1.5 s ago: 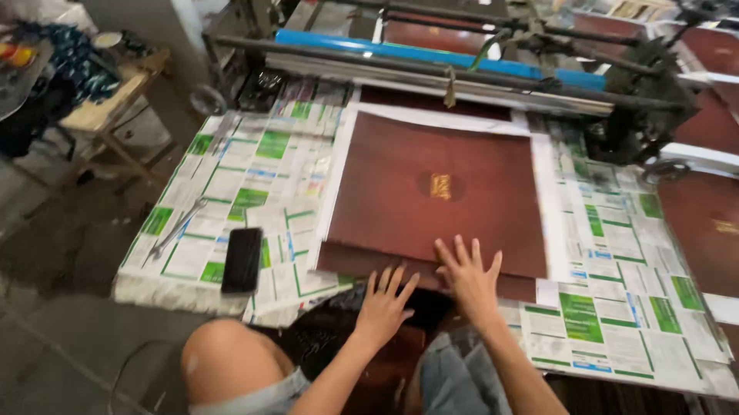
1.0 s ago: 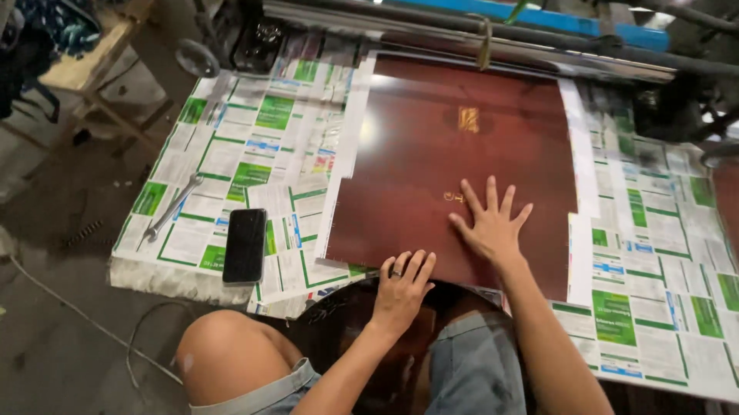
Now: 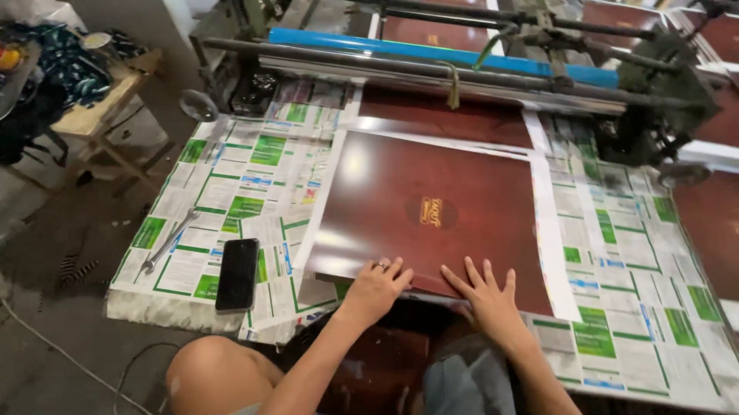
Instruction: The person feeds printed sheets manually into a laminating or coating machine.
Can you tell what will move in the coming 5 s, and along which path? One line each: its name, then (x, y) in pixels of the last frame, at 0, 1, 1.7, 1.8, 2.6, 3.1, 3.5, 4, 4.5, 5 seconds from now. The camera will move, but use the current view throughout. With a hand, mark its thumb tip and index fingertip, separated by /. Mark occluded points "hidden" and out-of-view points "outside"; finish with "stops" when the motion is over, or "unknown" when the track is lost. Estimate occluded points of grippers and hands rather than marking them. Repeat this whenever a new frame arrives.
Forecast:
maroon printed sheet with gold logo: (431, 212) (437, 158) (445, 112) (442, 105) (442, 105) (442, 105) (442, 105) (442, 105) (442, 105) hidden
maroon printed sheet with gold logo: hidden hidden (435, 199) (436, 199) (441, 197) (440, 152) (438, 123) (442, 106) stops
maroon printed sheet with gold logo: hidden hidden hidden hidden (424, 278) (434, 250) (434, 205) (438, 212) (442, 193) (442, 158)
maroon printed sheet with gold logo: hidden hidden hidden hidden hidden hidden hidden hidden (427, 280) (428, 255)
left hand: (405, 287)/(408, 271) (415, 310)/(418, 276) (402, 293)/(415, 273) (400, 293)/(414, 274) (407, 323)/(418, 289) (413, 300)/(418, 274) (403, 293)/(415, 273) (403, 291)/(417, 277) (414, 327)/(420, 289) (413, 317)/(420, 284)
right hand: (456, 310)/(446, 267) (439, 260)/(451, 226) (445, 194)/(459, 165) (443, 196)/(457, 166) (459, 278)/(455, 245) (435, 245)/(448, 212) (438, 208)/(450, 179) (433, 275)/(443, 238) (475, 278)/(462, 247) (433, 257)/(447, 224)

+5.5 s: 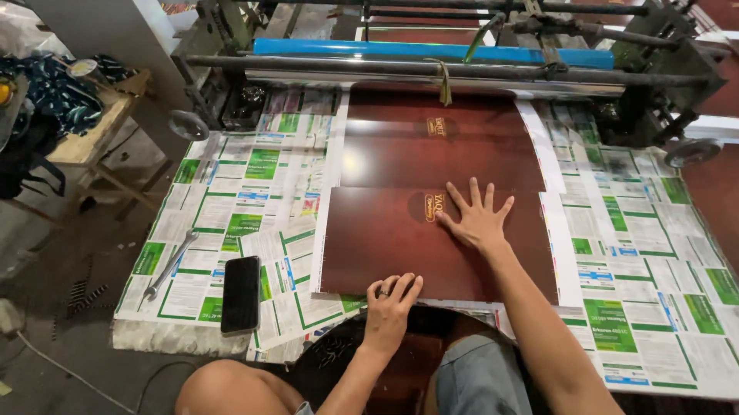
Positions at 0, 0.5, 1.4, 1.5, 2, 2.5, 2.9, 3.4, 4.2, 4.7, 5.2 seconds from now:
maroon printed sheet with gold logo: (435, 127) (433, 110) hidden hidden hidden hidden hidden hidden hidden hidden hidden
maroon printed sheet with gold logo: (434, 207) (430, 218) (426, 189) (430, 175) (435, 135) (442, 11) (442, 11) (442, 11) (442, 11) (442, 11) hidden
maroon printed sheet with gold logo: hidden hidden (435, 275) (437, 264) (434, 211) (430, 213) (438, 220) (440, 185) (435, 120) (442, 105) (442, 105)
maroon printed sheet with gold logo: hidden hidden hidden hidden hidden hidden (435, 287) (433, 282) (431, 209) (436, 221) (435, 198)
left hand: (407, 302)/(419, 277) (403, 297)/(416, 278) (426, 317)/(431, 285) (423, 312)/(426, 281) (411, 303)/(422, 277) (412, 298)/(421, 276) (424, 312)/(436, 295) (421, 334)/(430, 292) (418, 306)/(419, 278) (419, 296)/(420, 280) (425, 333)/(425, 294)
right hand: (437, 216)/(451, 183) (432, 272)/(442, 228) (435, 262)/(445, 228) (437, 249)/(447, 214) (437, 210)/(448, 179) (429, 253)/(442, 212) (480, 282)/(457, 251) (437, 281)/(448, 245) (437, 198)/(449, 169) (458, 300)/(445, 268) (432, 296)/(439, 259)

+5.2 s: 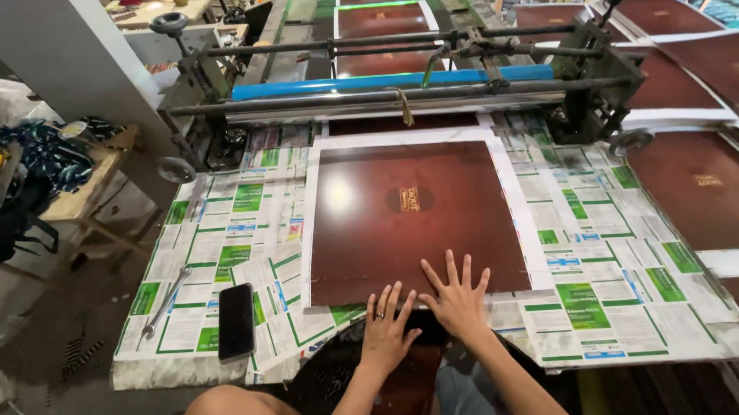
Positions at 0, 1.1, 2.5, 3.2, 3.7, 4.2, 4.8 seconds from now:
maroon printed sheet with gold logo: (408, 199) (416, 130) (414, 21) (414, 21) (414, 21) (414, 21) hidden
maroon printed sheet with gold logo: hidden (425, 207) (410, 169) (409, 31) stops
maroon printed sheet with gold logo: hidden hidden (425, 263) (430, 190) (450, 216) (455, 218) (399, 152)
left hand: (418, 331)/(413, 292) (402, 306)/(402, 283) (412, 325)/(409, 291) (404, 312)/(401, 284) (390, 299)/(401, 280) (420, 330)/(415, 291) (419, 319)/(408, 282)
right hand: (421, 296)/(423, 259) (412, 208)/(420, 178) (416, 262)/(423, 228) (407, 220)/(419, 187) (453, 288)/(430, 267) (436, 291)/(438, 260) (422, 240)/(429, 208)

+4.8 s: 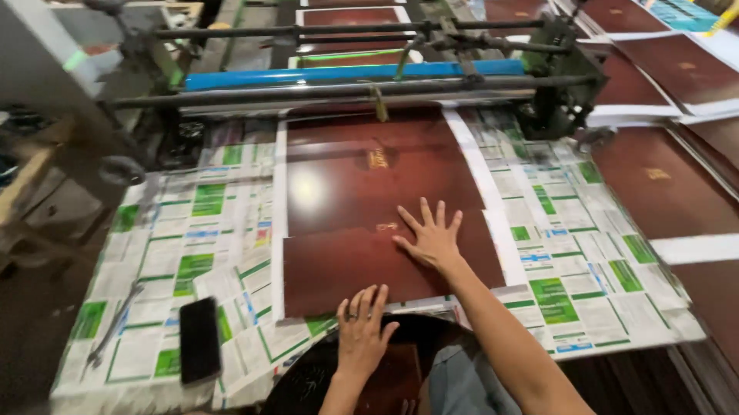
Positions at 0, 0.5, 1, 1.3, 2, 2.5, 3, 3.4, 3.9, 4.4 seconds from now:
maroon printed sheet with gold logo: (378, 159) (391, 124) (250, 6) (250, 6) (250, 6) (250, 6) (250, 6) (250, 6) (250, 6) hidden
maroon printed sheet with gold logo: (389, 244) (386, 216) (397, 221) (408, 219) (377, 168) (356, 145) (346, 42) stops
maroon printed sheet with gold logo: hidden hidden hidden (399, 291) (393, 260) (375, 214) (378, 214) (377, 219) (377, 224) (376, 210)
left hand: (396, 324)/(383, 287) (378, 310)/(378, 286) (369, 301)/(376, 281) (387, 314)/(392, 298) (394, 333)/(385, 292) (391, 320)/(379, 290) (390, 318)/(382, 290) (372, 300)/(377, 282) (375, 294)/(383, 276) (399, 324)/(387, 278)
right hand: (395, 240)/(401, 207) (387, 209)/(398, 177) (417, 298)/(403, 271) (436, 266)/(419, 246) (402, 254)/(407, 218) (386, 223)/(389, 188) (385, 214)/(391, 180) (413, 297)/(409, 264) (434, 269)/(408, 253) (406, 293)/(407, 257)

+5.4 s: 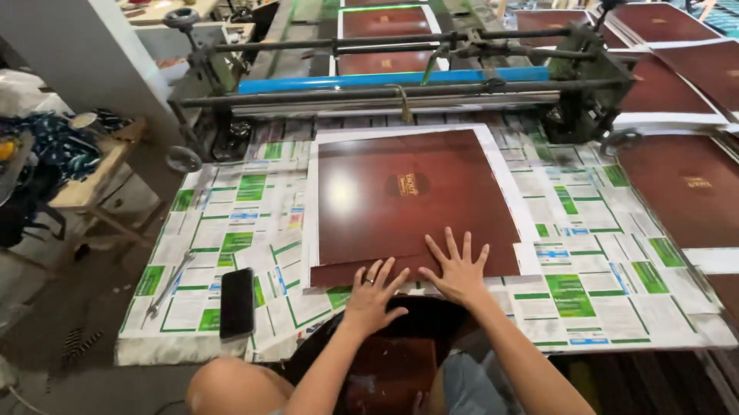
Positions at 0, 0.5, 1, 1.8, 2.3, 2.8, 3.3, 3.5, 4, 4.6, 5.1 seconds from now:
maroon printed sheet with gold logo: (406, 184) (406, 149) (398, 62) (398, 62) (398, 62) (398, 62) (398, 62) (398, 62) hidden hidden hidden
maroon printed sheet with gold logo: (413, 267) (407, 208) (409, 199) (414, 184) (409, 152) (403, 135) (408, 120) (408, 120) (408, 120) (408, 120) hidden
maroon printed sheet with gold logo: hidden hidden hidden (409, 266) (410, 243) (408, 204) (410, 203) (411, 204) (417, 208) (414, 190) (409, 165)
left hand: (406, 310)/(406, 270) (400, 289)/(399, 259) (395, 285)/(401, 260) (401, 300)/(405, 267) (398, 299)/(406, 270) (396, 301)/(406, 270) (396, 303)/(403, 269) (392, 293)/(398, 263) (606, 226)/outside (393, 301)/(403, 272) (396, 304)/(397, 267)
right hand: (421, 273)/(428, 238) (413, 222)/(424, 192) (407, 213)/(422, 183) (441, 255)/(434, 233) (418, 239)/(426, 205) (413, 216)/(420, 185) (408, 273)/(418, 235) (427, 287)/(422, 250) (433, 285)/(426, 250) (457, 249)/(438, 231) (419, 257)/(428, 220)

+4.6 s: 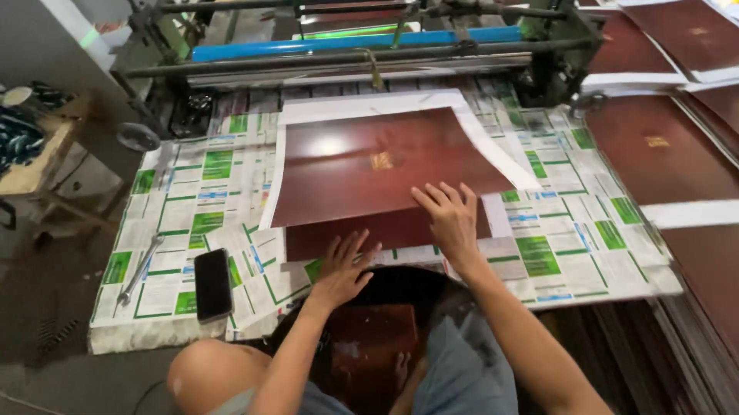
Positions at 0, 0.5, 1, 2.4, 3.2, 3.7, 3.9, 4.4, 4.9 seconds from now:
maroon printed sheet with gold logo: (382, 160) (376, 134) (366, 101) outside outside outside hidden hidden hidden
maroon printed sheet with gold logo: (387, 233) (387, 225) (373, 171) (379, 156) (384, 101) (385, 80) stops
maroon printed sheet with gold logo: hidden hidden hidden hidden (381, 177) (386, 177) (385, 175) (390, 156) (373, 138)
left hand: (371, 273)/(378, 244) (374, 276)/(373, 240) (369, 271)/(368, 236) (367, 271)/(374, 247) (357, 258)/(373, 240) (355, 256)/(369, 237) (353, 253)/(367, 235) (364, 268)/(372, 244) (355, 258)/(365, 238)
right hand: (431, 217)/(410, 200) (394, 228)/(401, 190) (385, 183)/(392, 150) (392, 250)/(396, 216) (378, 183)/(387, 152) (392, 266)/(394, 224) (407, 247)/(393, 223) (413, 217)/(402, 199) (381, 224)/(390, 189)

